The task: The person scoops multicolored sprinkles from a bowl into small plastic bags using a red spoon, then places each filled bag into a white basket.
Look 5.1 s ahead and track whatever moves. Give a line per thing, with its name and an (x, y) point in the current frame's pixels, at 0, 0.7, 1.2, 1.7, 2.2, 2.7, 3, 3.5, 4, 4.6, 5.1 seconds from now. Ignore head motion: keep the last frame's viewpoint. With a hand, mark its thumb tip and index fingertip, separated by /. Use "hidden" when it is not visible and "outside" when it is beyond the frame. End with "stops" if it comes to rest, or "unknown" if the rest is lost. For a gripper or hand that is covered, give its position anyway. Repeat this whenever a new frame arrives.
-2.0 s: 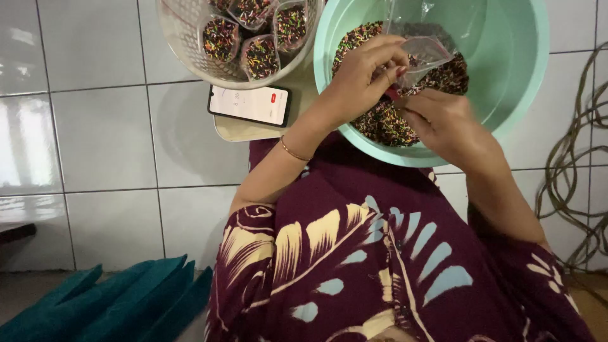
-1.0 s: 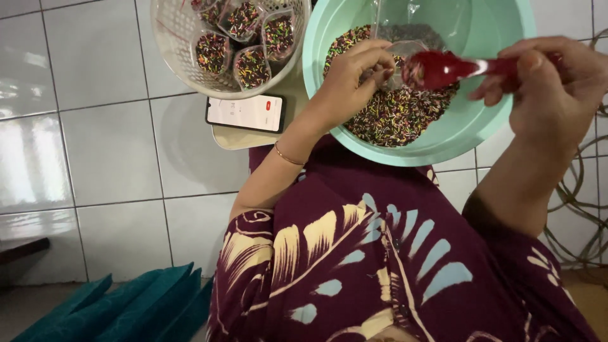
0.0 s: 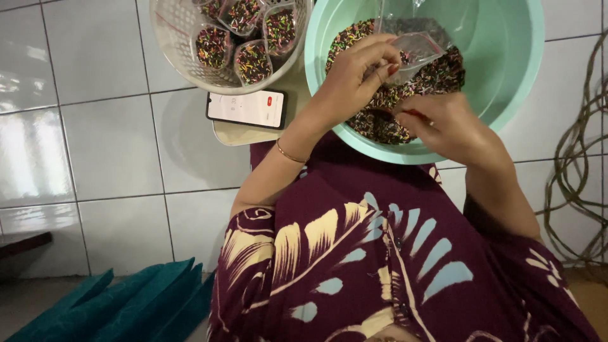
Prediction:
red plastic spoon: (399, 114) (459, 90) (472, 58) (414, 111) (422, 104) (481, 51) (459, 52) (426, 120) (416, 112) (411, 114) (430, 104)
small clear plastic bag: (413, 57) (412, 57) (409, 59) (413, 58) (412, 57) (406, 59) (408, 59) (407, 57) (401, 52) stops
left hand: (391, 67)/(398, 68) (389, 69)/(397, 71) (382, 70)/(400, 61) (392, 69)/(398, 68) (390, 69)/(397, 69) (385, 68)/(398, 67) (379, 67)/(403, 51) (391, 56)/(399, 60) (381, 63)/(403, 29) (386, 64)/(406, 25) (386, 63)/(407, 26)
right hand: (398, 118)/(399, 120) (504, 80)/(483, 78) (495, 68)/(489, 75) (417, 107)/(412, 109) (443, 95)/(434, 95) (535, 41)/(520, 43) (475, 65)/(474, 65) (436, 131)/(437, 118) (427, 122)/(426, 111) (418, 108)/(412, 108) (461, 87)/(450, 90)

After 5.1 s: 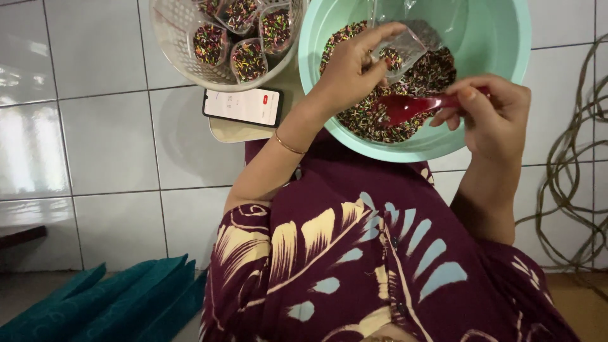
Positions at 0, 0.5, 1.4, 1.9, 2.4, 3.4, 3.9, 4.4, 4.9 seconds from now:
red plastic spoon: (427, 105) (445, 46) (409, 114) (442, 97) (454, 64) (401, 110) (434, 101) (460, 89) (452, 60)
right hand: (457, 89)/(446, 91) (461, 71)/(458, 64) (417, 106)/(410, 108) (484, 87)/(467, 89) (482, 76)/(476, 76) (419, 105)/(410, 104) (472, 86)/(458, 93) (515, 87)/(499, 85) (466, 87)/(467, 86)

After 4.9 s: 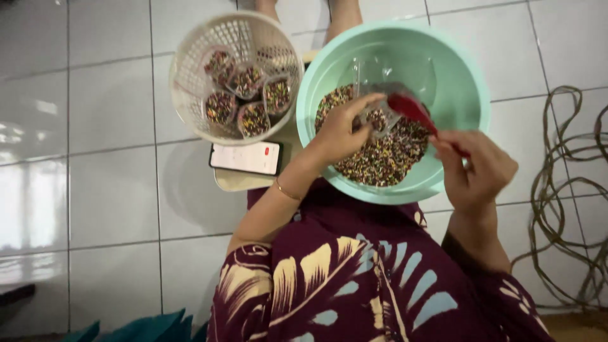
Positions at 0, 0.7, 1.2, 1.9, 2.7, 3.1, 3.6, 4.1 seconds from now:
red plastic spoon: (423, 119) (389, 165) (393, 167) (396, 159) (400, 156) stops
right hand: (438, 140)/(438, 139) (379, 173)/(378, 160) (389, 164)/(383, 163) (407, 151)/(400, 151) (417, 147)/(411, 147) stops

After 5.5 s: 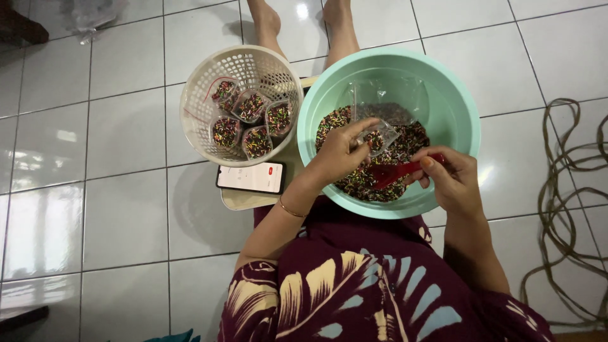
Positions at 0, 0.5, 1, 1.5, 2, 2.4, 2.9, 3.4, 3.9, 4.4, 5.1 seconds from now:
red plastic spoon: (404, 169) (404, 169) (404, 168) (405, 168) (406, 169) (430, 146) (420, 152) (387, 181) (426, 156) (420, 149) (403, 171)
right hand: (421, 160)/(415, 159) (423, 158)/(416, 159) (425, 157)/(418, 157) (424, 158)/(415, 158) (428, 158)/(421, 157) (478, 140)/(460, 137) (438, 169)/(434, 164) (381, 179)/(380, 175) (457, 144)/(443, 145) (441, 161)/(439, 157) (419, 161)/(413, 163)

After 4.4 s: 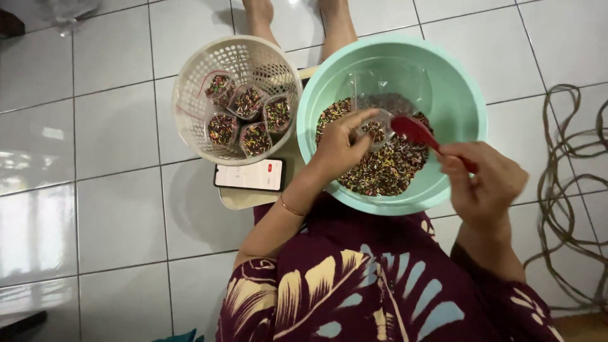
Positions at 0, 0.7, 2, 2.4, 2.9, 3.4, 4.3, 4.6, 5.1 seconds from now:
red plastic spoon: (427, 142) (407, 164) (384, 178) (413, 162) (419, 129) (384, 180) (415, 126) (421, 157) (380, 181)
right hand: (450, 154)/(446, 149) (425, 153)/(417, 155) (385, 178)/(381, 175) (437, 147)/(424, 152) (444, 141)/(436, 145) (387, 177)/(386, 176) (436, 137)/(432, 128) (441, 158)/(438, 157) (383, 180)/(376, 175)

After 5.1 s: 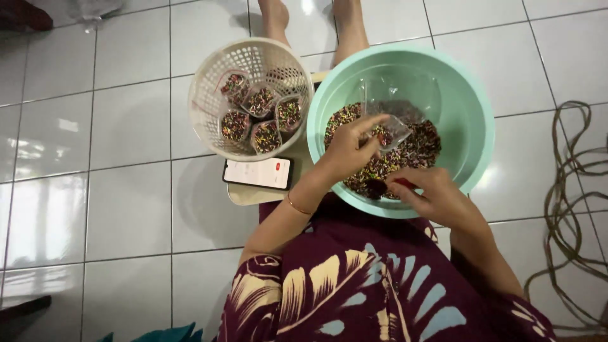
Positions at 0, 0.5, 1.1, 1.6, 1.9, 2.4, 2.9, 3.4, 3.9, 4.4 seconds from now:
red plastic spoon: (388, 185) (401, 177) (410, 169) (412, 169) (421, 165) (435, 143) (399, 177) (397, 184) (433, 144) (420, 174)
left hand: (374, 142)/(390, 116) (370, 144)/(386, 121) (370, 143)/(385, 122) (370, 145)/(385, 122) (376, 144)/(390, 120) (376, 145)/(390, 120) (376, 143)/(386, 117) (375, 145)/(387, 118) (373, 143)/(386, 118) (372, 142)/(390, 129)
right hand: (391, 184)/(383, 179) (418, 167)/(410, 165) (429, 163)/(425, 159) (434, 162)/(427, 159) (450, 156)/(438, 156) (460, 142)/(454, 141) (406, 184)/(404, 179) (404, 181)/(397, 182) (471, 145)/(458, 142) (429, 184)/(428, 179)

